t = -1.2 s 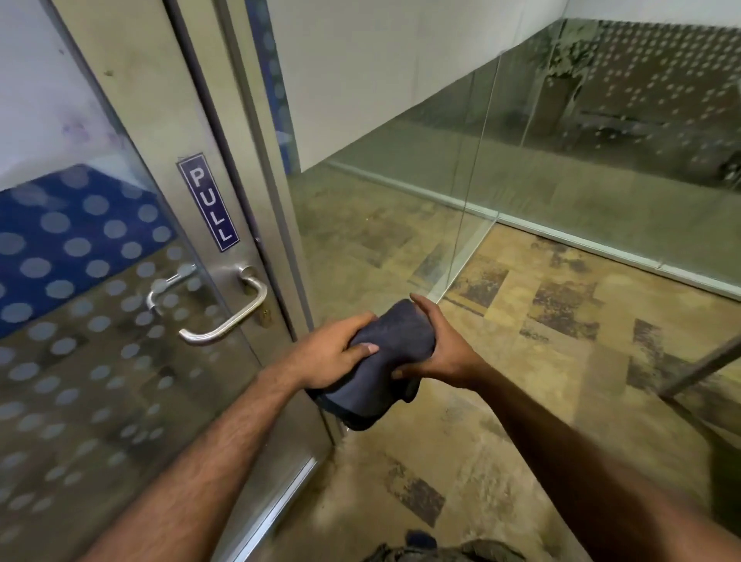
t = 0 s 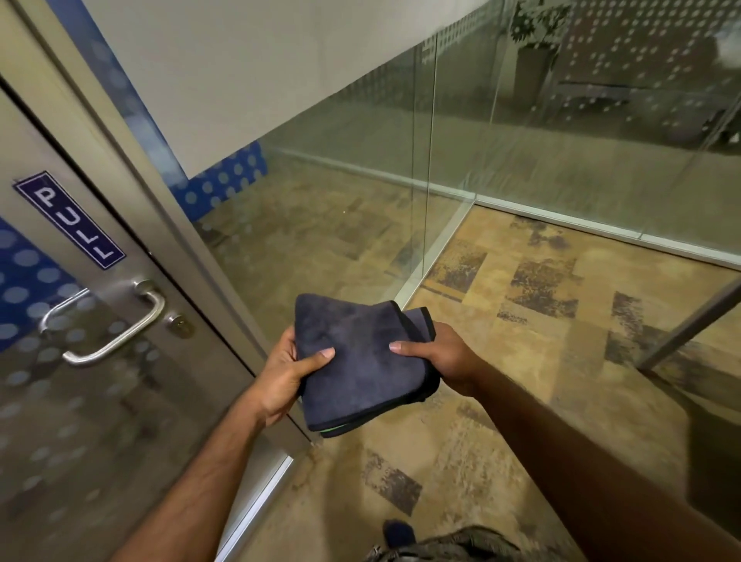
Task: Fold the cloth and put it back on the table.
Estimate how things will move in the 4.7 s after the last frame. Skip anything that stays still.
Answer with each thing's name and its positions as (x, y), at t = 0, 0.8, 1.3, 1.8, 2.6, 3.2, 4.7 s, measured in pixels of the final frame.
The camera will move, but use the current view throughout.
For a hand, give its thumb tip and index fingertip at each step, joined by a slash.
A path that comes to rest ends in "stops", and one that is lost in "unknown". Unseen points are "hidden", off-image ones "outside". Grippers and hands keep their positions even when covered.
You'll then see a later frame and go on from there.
dark gray cloth with green lining: (364, 365) (499, 455) (666, 462) outside outside outside outside
left hand: (335, 355)/(324, 327) (460, 473)/(443, 402) (593, 423)/(599, 429) outside/(688, 411) outside outside outside
right hand: (391, 344)/(389, 328) (555, 492)/(552, 427) outside/(710, 429) outside outside outside outside

